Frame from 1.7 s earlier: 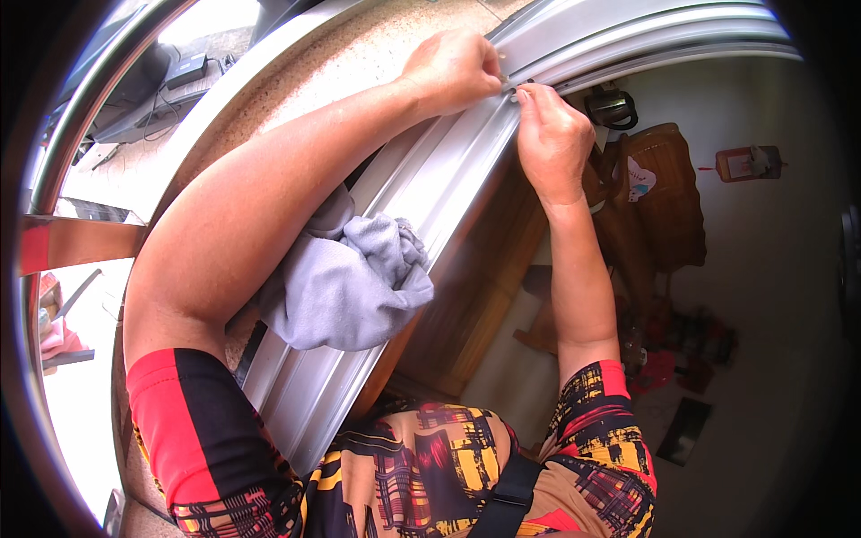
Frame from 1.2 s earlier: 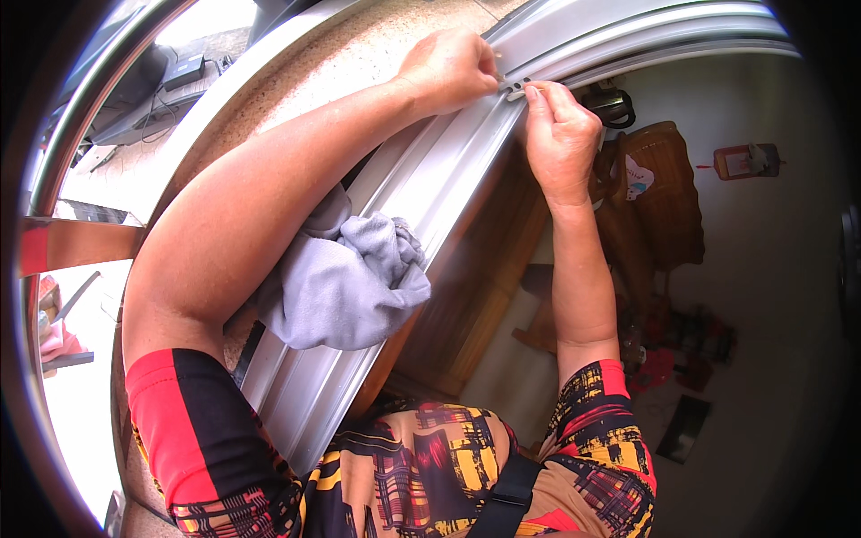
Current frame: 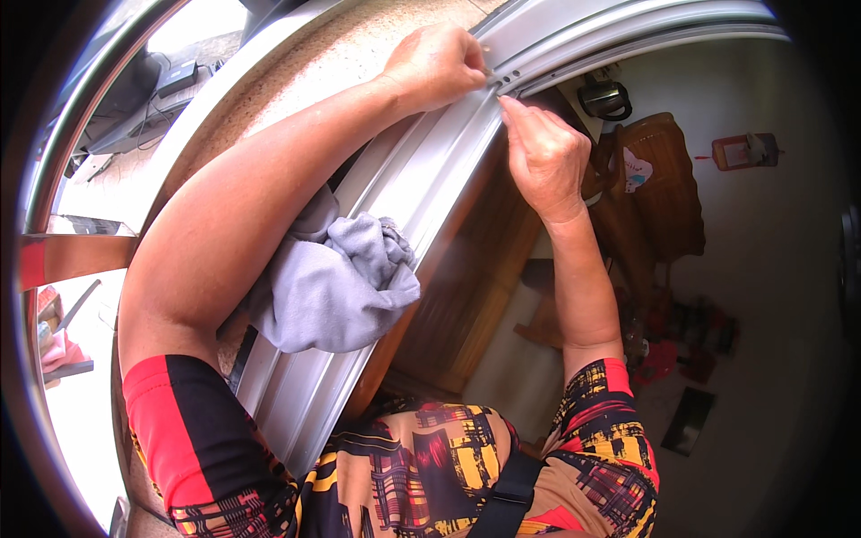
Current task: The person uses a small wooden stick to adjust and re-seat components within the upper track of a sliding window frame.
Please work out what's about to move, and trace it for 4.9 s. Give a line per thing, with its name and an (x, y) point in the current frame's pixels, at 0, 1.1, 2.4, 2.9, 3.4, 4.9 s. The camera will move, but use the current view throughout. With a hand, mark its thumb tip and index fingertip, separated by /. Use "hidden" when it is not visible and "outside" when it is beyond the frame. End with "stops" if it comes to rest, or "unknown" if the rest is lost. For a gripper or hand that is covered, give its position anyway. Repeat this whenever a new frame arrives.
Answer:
small wooden stick: (498, 95) (505, 103) (503, 99) (516, 104) (512, 81) hidden
left hand: (476, 78)/(468, 72) (478, 78)/(471, 71) (472, 74)/(466, 71) (476, 76)/(467, 73) (491, 87)/(482, 82) (490, 65)/(488, 68)
right hand: (508, 118)/(505, 101) (519, 122)/(516, 106) (505, 115)/(510, 104) (528, 120)/(532, 113) (527, 95)/(527, 88) (538, 65)/(536, 69)

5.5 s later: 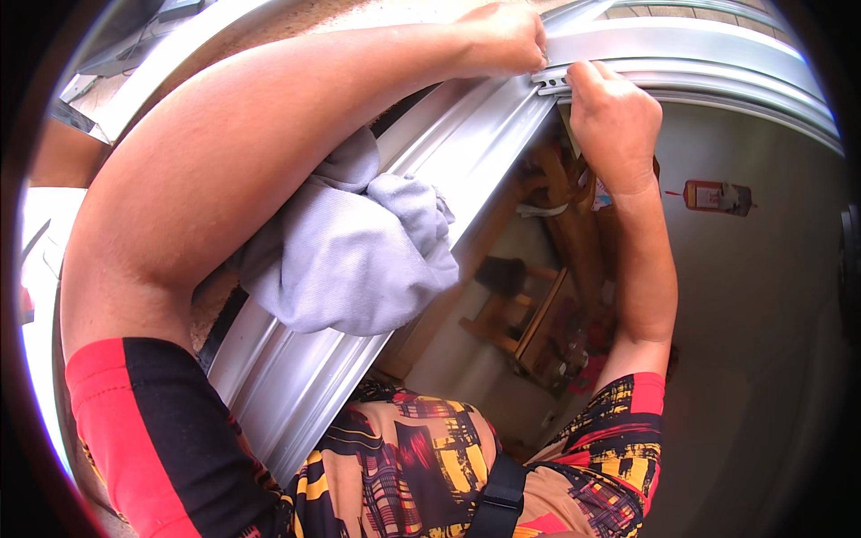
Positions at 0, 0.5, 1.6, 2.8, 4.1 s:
small wooden stick: hidden (575, 91) (571, 66) (563, 79) hidden
right hand: (582, 84)/(578, 84) (591, 103)/(591, 93) (579, 64)/(586, 68) (574, 79)/(571, 80) (561, 78)/(568, 80)

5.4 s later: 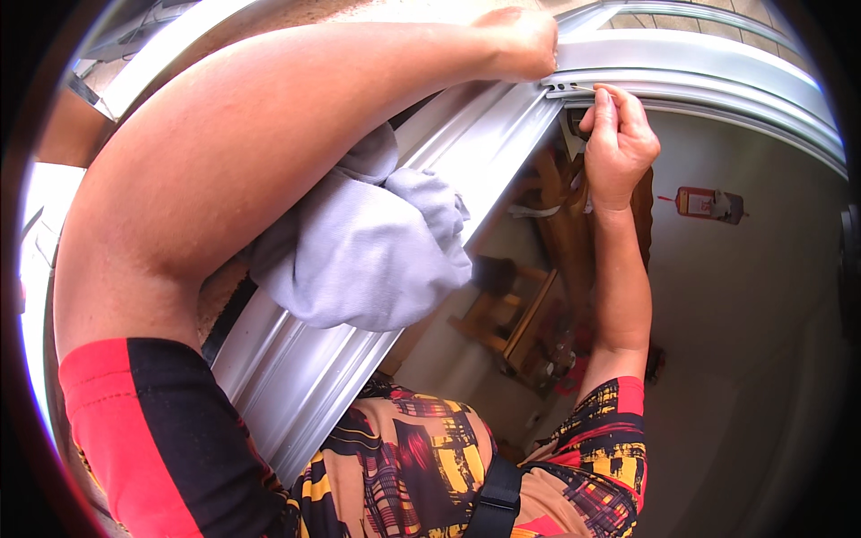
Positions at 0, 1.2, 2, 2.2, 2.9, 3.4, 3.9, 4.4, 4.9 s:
small wooden stick: (585, 89) (572, 102) (569, 118) (621, 122) (575, 110) (609, 104) (580, 110) (581, 107) (575, 118)
right hand: (597, 92)/(594, 88) (586, 109)/(585, 102) (576, 128)/(581, 121) (627, 131)/(633, 124) (573, 129)/(580, 119) (622, 106)/(623, 107) (594, 112)/(592, 115) (595, 105)/(598, 110) (591, 116)/(592, 120)

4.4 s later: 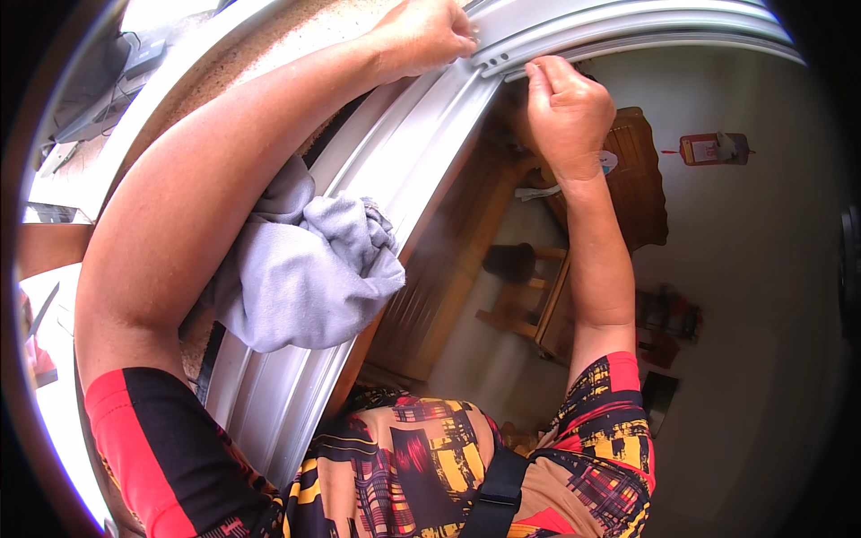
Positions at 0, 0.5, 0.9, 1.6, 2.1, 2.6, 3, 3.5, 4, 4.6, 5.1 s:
small wooden stick: (517, 73) (513, 85) (500, 50) (479, 21) (513, 35) (501, 67) (496, 72) (529, 84) (544, 60) (513, 79) (517, 61)
left hand: (466, 46)/(453, 52) (469, 45)/(458, 52) (474, 40)/(467, 48) (471, 11)/(465, 20) (461, 19)/(458, 32) (432, 12)/(434, 22) (419, 9)/(422, 16) outside/(431, 6) outside/(428, 10) outside/(423, 11) (448, 5)/(444, 20)
right hand: (531, 66)/(536, 71) (529, 79)/(532, 82) (525, 47)/(518, 50) (494, 17)/(486, 22) (540, 39)/(531, 35) (524, 68)/(517, 63) (514, 77)/(510, 66) (542, 98)/(545, 89) (562, 58)/(565, 57) (534, 70)/(533, 72) (539, 61)/(535, 61)

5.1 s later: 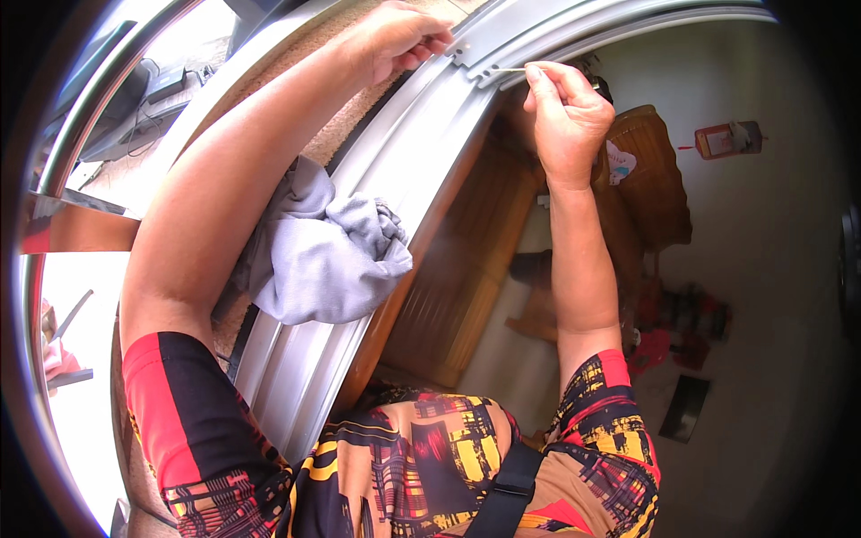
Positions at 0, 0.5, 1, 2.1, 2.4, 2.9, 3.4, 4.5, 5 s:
small wooden stick: (511, 70) (516, 61) hidden (503, 67) (492, 73) (506, 73) (507, 84) (506, 72) (498, 72)
left hand: (446, 23)/(443, 38) (460, 34)/(462, 43) (455, 45)/(451, 52) (460, 49)/(455, 56) (467, 48)/(463, 58) stops
right hand: (531, 68)/(527, 68) (530, 64)/(531, 61) (489, 97)/(492, 99) (510, 59)/(518, 64) (504, 73)/(508, 80) (518, 74)/(519, 74) (522, 93)/(526, 90) (520, 79)/(523, 77) (502, 79)/(509, 89)

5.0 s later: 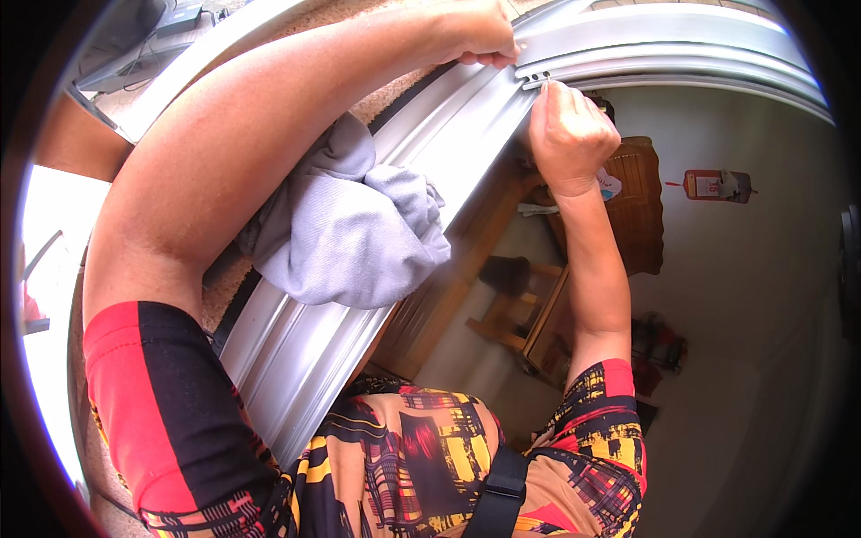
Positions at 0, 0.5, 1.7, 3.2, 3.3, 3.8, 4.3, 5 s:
left hand: (517, 53)/(508, 61) (512, 57)/(505, 65) (512, 55)/(507, 63) (520, 87)/(515, 87) (523, 84)/(519, 84) (528, 81)/(526, 79) stops
right hand: (549, 86)/(553, 98) (558, 84)/(561, 85) (569, 85)/(570, 87) (567, 94)/(570, 96) (565, 95)/(569, 98) (566, 98)/(570, 101) (564, 94)/(568, 96) (569, 104)/(572, 105)

